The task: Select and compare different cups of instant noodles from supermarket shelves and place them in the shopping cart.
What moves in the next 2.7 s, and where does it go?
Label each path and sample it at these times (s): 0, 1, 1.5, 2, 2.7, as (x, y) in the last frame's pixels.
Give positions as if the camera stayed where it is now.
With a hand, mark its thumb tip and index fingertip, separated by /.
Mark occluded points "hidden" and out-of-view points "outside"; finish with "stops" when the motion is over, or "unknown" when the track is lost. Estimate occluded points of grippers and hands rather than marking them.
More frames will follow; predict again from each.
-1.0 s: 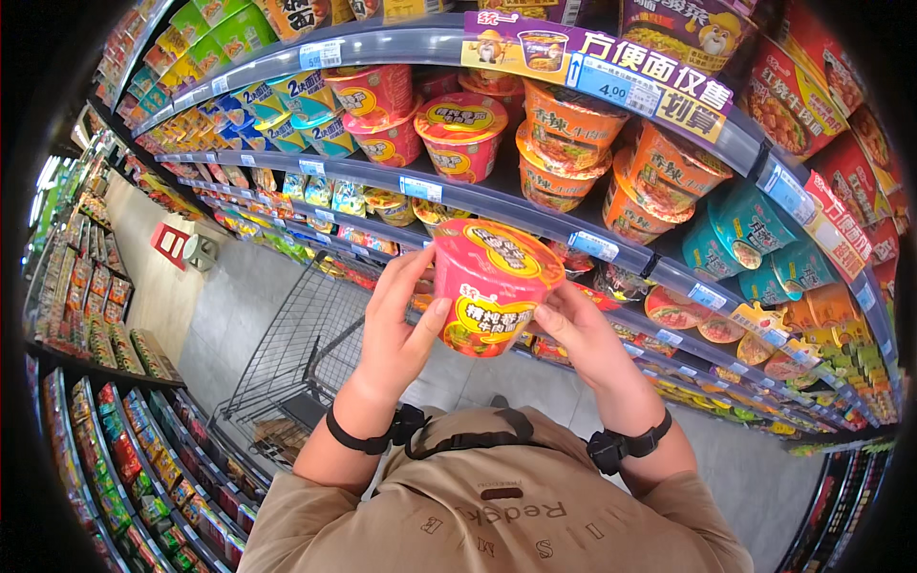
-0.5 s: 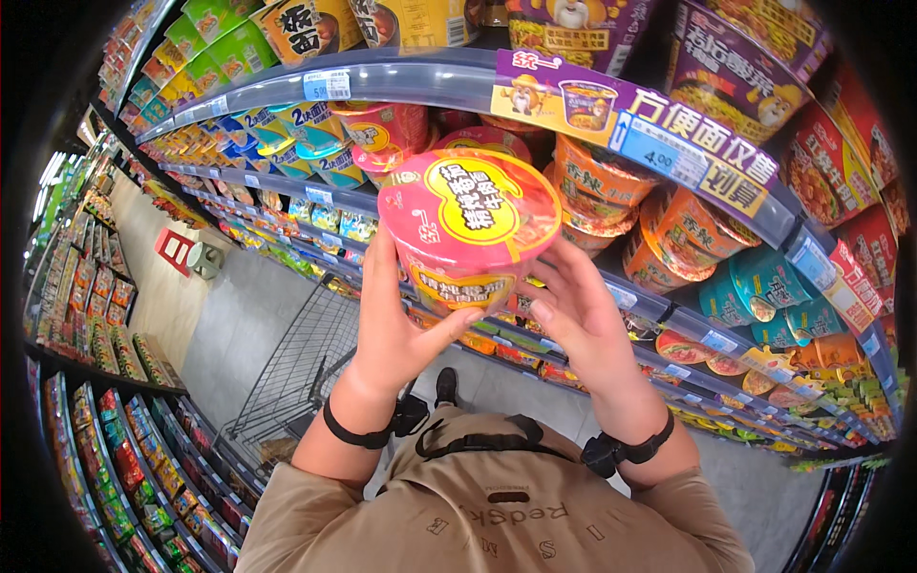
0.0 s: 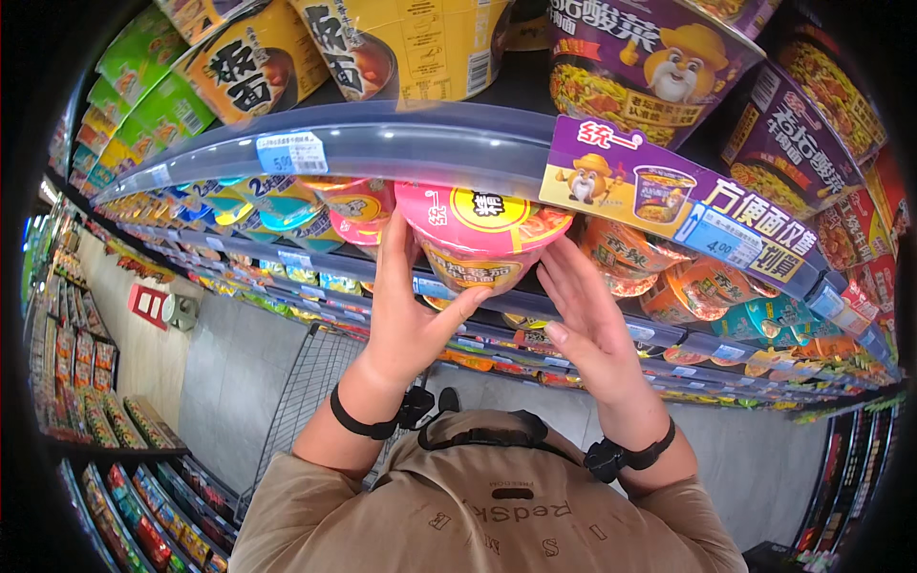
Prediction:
pink instant noodle cup: (479, 233) (485, 216) (492, 205) stops
black wire shopping cart: (311, 394) (311, 394) (311, 394) (338, 450) (326, 481)
left hand: (488, 291)/(408, 201) (480, 248)/(422, 171) (393, 375)/(374, 342) (363, 479)/(350, 470) (384, 504)/(373, 488)
right hand: (546, 325)/(559, 233) (555, 337)/(558, 252) (594, 388)/(578, 368) (569, 428)/(574, 427) (576, 532)/(580, 533)

